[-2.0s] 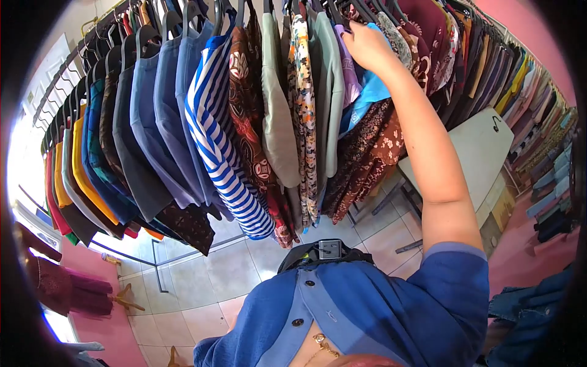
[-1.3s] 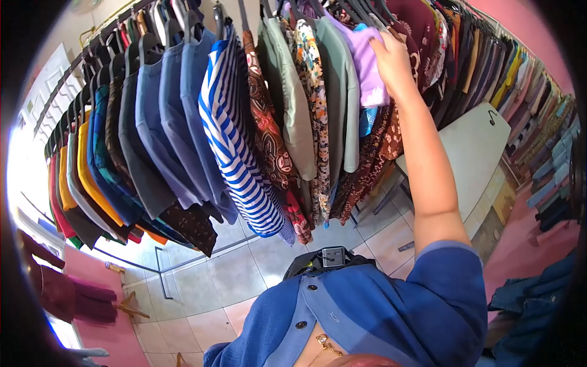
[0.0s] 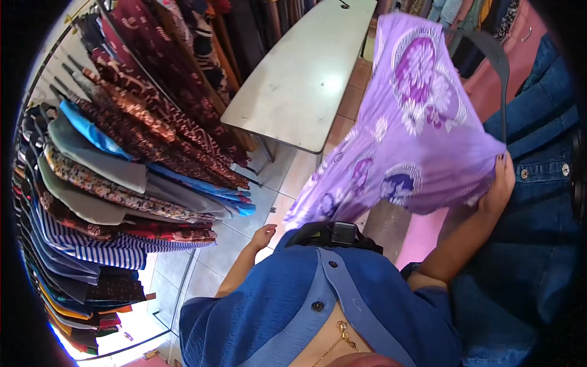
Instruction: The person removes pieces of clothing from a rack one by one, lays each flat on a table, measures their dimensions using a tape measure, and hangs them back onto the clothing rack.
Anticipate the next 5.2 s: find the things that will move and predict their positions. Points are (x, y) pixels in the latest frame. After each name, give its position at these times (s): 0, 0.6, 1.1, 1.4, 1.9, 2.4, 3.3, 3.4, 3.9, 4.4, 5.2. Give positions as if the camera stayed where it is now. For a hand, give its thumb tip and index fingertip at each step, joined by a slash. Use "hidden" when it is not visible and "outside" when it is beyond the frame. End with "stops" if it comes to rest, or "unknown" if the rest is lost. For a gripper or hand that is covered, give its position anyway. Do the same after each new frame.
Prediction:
purple floral dress on a black hanger: (404, 147) (413, 43) (383, 18) (393, 18) (391, 22) (374, 36) (358, 60) stops
round black tape measure with strap: (345, 6) (345, 6) (345, 6) (345, 6) (345, 6) (345, 6) (345, 6) (345, 6) (376, 13) (384, 9) (369, 24)
left hand: (274, 230)/(275, 225) (297, 103)/(299, 101) (329, 2)/outside (354, 5)/(349, 3) (355, 12)/(351, 9) (342, 29)/(341, 29) (347, 63)/(336, 56) (346, 63)/(335, 56) (343, 66)/(336, 61) (347, 62)/(343, 59) (358, 57)/(357, 58)
right hand: (501, 153)/(494, 143) (453, 22)/(449, 21) outside (436, 7)/(430, 3) (415, 7)/(409, 3) (379, 12)/(374, 12) (357, 41)/(353, 35) (356, 41)/(353, 35) (371, 32)/(370, 28) (386, 23)/(386, 23) (365, 50)/(360, 47)

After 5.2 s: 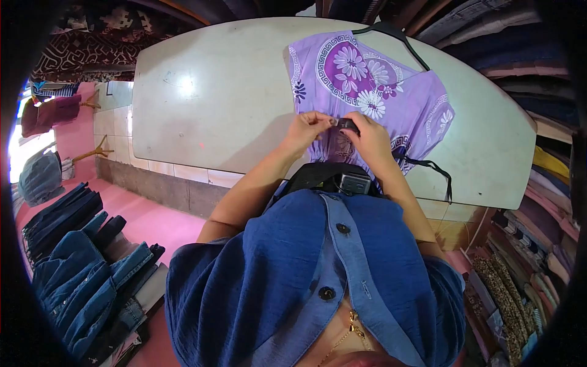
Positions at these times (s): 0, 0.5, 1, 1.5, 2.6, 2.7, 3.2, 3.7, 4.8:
purple floral dress on a black hanger: (367, 108) (367, 108) (367, 108) (367, 108) (367, 108) (367, 108) (367, 108) (367, 108) (335, 130)
round black tape measure with strap: (347, 124) (365, 119) (363, 119) (406, 137) (441, 167) (441, 166) (441, 166) (443, 164) (435, 136)
left hand: (327, 120)/(329, 120) (297, 104)/(295, 101) (298, 114)/(297, 104) (296, 114)/(297, 104) (296, 114)/(298, 104) (296, 114)/(298, 104) (296, 114)/(298, 104) (300, 101)/(298, 84) (241, 125)/(239, 113)
right hand: (346, 131)/(351, 117) (362, 125)/(368, 116) (360, 124)/(366, 114) (401, 141)/(407, 133) (433, 168)/(438, 160) (433, 168)/(438, 160) (433, 167)/(439, 160) (435, 166)/(441, 159) (424, 139)/(431, 131)

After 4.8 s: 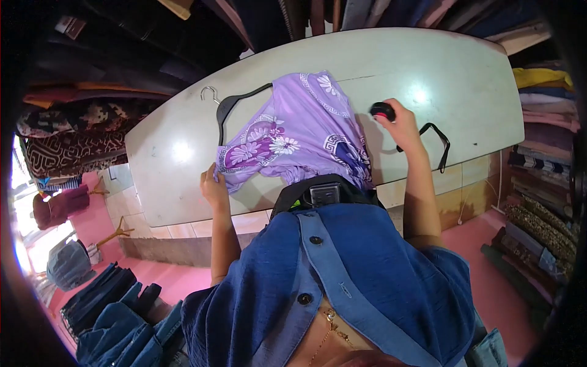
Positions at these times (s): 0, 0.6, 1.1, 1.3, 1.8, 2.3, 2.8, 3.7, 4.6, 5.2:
purple floral dress on a black hanger: (307, 147) (304, 140) (304, 140) (304, 140) (304, 140) (304, 140) (304, 140) (318, 125) (273, 90) (281, 121)
round black tape measure with strap: (382, 111) (310, 88) (297, 79) (319, 66) (330, 67) (331, 66) (409, 96) hidden hidden (484, 181)
left hand: (219, 173)/(215, 164) (284, 101)/(289, 95) (278, 89)/(280, 89) (268, 86)/(267, 86) (267, 87)/(266, 88) (267, 87)/(265, 87) (215, 145)/(206, 143) (202, 145)/(201, 139) (158, 208)/(162, 202) (159, 209)/(163, 210)
right hand: (378, 118)/(383, 108) (309, 94)/(309, 82) (299, 83)/(296, 73) (319, 72)/(317, 63) (332, 72)/(329, 63) (331, 72)/(329, 63) (405, 101)/(404, 89) (345, 191)/(350, 188) (392, 41)/(409, 25) (502, 176)/(501, 163)

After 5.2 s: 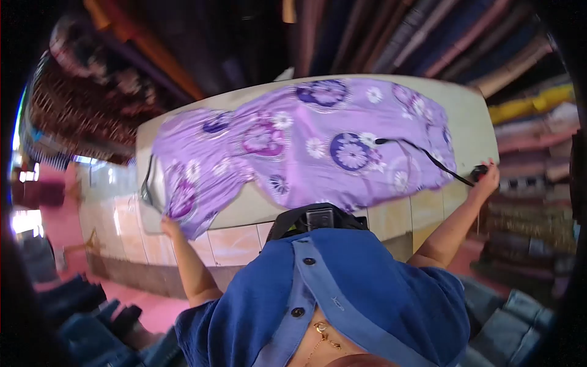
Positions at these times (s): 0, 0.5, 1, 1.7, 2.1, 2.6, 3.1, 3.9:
purple floral dress on a black hanger: (298, 147) (316, 144) (316, 144) (340, 148) (335, 138) (319, 142) (302, 136) (302, 136)
round black tape measure with strap: (479, 172) (464, 197) (452, 208) (440, 195) (466, 162) (469, 164) (465, 175) (328, 195)
left hand: (162, 214)/(165, 217) (228, 179)/(215, 165) (333, 136)/(333, 118) (422, 104)/(421, 95) (422, 65)/(416, 58) (411, 140)/(410, 121) (333, 218)/(324, 209) (201, 254)/(191, 251)
right hand: (491, 165)/(488, 159) (471, 184)/(469, 183) (454, 196)/(454, 193) (437, 186)/(433, 186) (463, 152)/(460, 157) (464, 153)/(460, 148) (459, 164)/(454, 172) (321, 188)/(314, 190)

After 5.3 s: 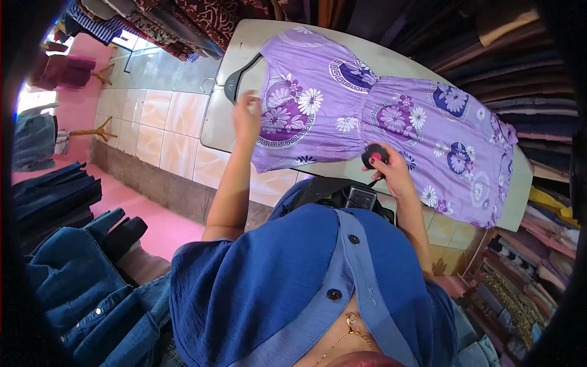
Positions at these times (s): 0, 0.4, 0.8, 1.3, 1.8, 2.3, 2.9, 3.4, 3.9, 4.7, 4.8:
round black tape measure with strap: (375, 156) (332, 134) (330, 115) (322, 112) (331, 113) (378, 127) (409, 142) (431, 152) (447, 160) (462, 167) (461, 167)
left hand: (262, 102)/(256, 95) (315, 129)/(319, 131) (261, 100)/(258, 102) (262, 106)/(259, 102) (280, 120)/(268, 102) (287, 126)/(287, 106) (301, 129)/(301, 109) (310, 132)/(313, 111) (321, 131)/(318, 113) (344, 136)/(337, 117) (347, 137)/(343, 118)
right hand: (371, 159)/(370, 145) (330, 141)/(332, 127) (327, 121)/(331, 109) (320, 117)/(325, 106) (329, 119)/(334, 109) (374, 133)/(380, 122) (405, 146)/(411, 136) (427, 157)/(432, 148) (443, 164)/(448, 155) (458, 171)/(463, 163) (459, 171)/(464, 163)

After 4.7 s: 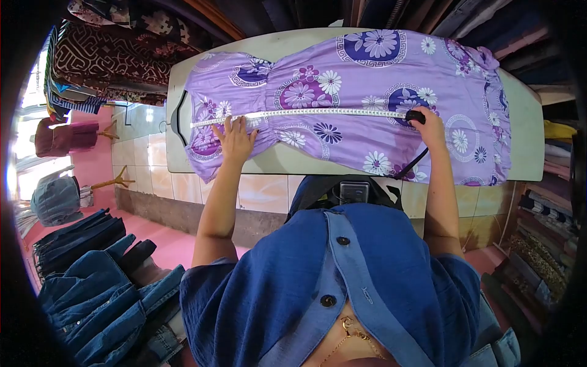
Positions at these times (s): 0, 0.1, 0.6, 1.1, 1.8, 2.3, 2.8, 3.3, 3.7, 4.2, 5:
round black tape measure with strap: (415, 117) (415, 117) (415, 115) (431, 116) (504, 132) (515, 137) (515, 137) (516, 137) (516, 137) (524, 130) (513, 103)
left hand: (254, 132)/(244, 118) (257, 132)/(248, 116) (267, 132)/(260, 117) (277, 133)/(276, 114) (276, 128)/(274, 114) unknown
right hand: (412, 123)/(415, 111) (413, 122)/(416, 110) (412, 122)/(415, 110) (429, 121)/(430, 111) (502, 137)/(504, 128) (513, 142)/(515, 134) (514, 142)/(515, 134) (514, 143)/(515, 135) (514, 142)/(516, 135) (523, 134)/(527, 129) (512, 102)/(516, 103)

